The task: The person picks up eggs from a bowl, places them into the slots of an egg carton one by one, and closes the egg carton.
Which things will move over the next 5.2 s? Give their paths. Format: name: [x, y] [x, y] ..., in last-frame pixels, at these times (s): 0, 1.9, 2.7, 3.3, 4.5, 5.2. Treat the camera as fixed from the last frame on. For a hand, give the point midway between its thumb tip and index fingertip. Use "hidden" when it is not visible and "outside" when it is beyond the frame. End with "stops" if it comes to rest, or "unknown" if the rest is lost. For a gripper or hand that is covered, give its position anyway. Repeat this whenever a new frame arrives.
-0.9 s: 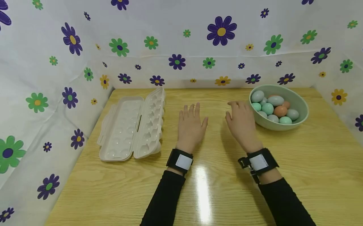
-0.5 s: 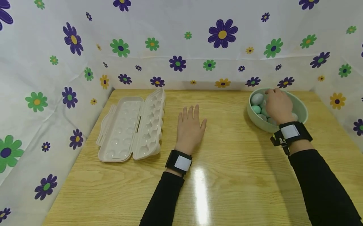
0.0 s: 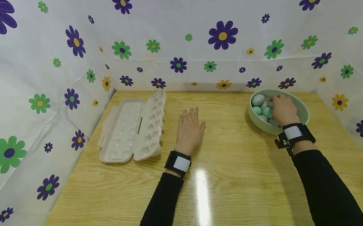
white plastic egg carton: [138, 129] [134, 127] [160, 126] [190, 134] [217, 140] [218, 140]
left hand: [194, 114] [103, 126] [129, 114] [160, 115] [185, 122] [187, 121]

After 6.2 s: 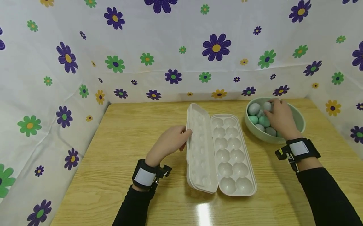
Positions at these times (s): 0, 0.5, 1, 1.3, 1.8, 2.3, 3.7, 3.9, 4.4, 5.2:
gray egg: [268, 107] [252, 103] [229, 110] [221, 117] [217, 121] stops
right hand: [257, 107] [241, 102] [220, 109] [213, 116] [209, 120] [210, 120] [210, 120] [211, 120] [215, 114] [242, 108]

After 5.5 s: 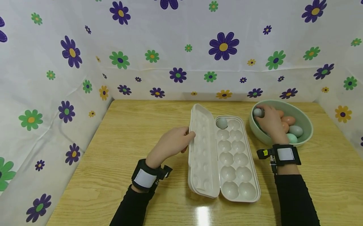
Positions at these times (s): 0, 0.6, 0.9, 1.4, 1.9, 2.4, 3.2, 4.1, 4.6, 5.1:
white plastic egg carton: [218, 155] [218, 154] [218, 154] [218, 155] [218, 155] [217, 156] [208, 157] stops
gray egg: [259, 112] [259, 110] [259, 108] [257, 108] [253, 110] [250, 110] [233, 113] [224, 124] stops
left hand: [185, 136] [186, 136] [186, 136] [185, 136] [185, 136] [185, 136] [176, 136] [174, 136] stops
right hand: [247, 112] [247, 107] [247, 105] [245, 104] [242, 106] [239, 107] [222, 111] [215, 121] stops

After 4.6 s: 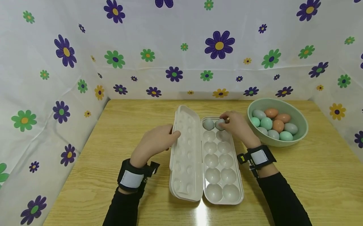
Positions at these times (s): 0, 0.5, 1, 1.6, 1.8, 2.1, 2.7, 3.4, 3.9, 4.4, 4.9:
mint green egg: [266, 123] [266, 123] [266, 123] [266, 123] [266, 123] [266, 123] [266, 123] [266, 121] [269, 113] [266, 111] [256, 112]
right hand: [212, 121] [211, 121] [215, 117] [248, 106] [252, 108] [253, 114] [251, 120] [252, 117] [253, 111] [251, 108] [242, 109]

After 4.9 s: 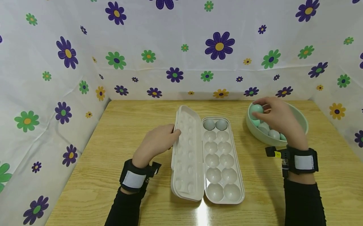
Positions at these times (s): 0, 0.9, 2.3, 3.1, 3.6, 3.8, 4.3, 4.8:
mint green egg: [256, 112] [234, 114] [214, 124] [209, 132] [209, 134] stops
right hand: [243, 109] [223, 112] [204, 122] [199, 130] [198, 132] [198, 132] [199, 132] [214, 119]

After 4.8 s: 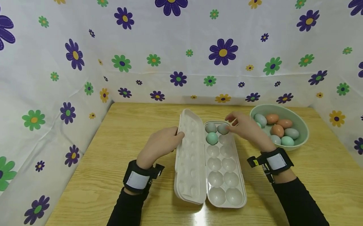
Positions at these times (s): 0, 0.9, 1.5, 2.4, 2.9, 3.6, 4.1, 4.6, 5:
brown egg: [272, 119] [272, 119] [270, 117] [269, 117] [270, 114] [271, 113] [269, 113] [257, 115] [244, 123]
right hand: [217, 123] [253, 110] [255, 119] [256, 118] [258, 114] [257, 113] [256, 112] [244, 115] [232, 122]

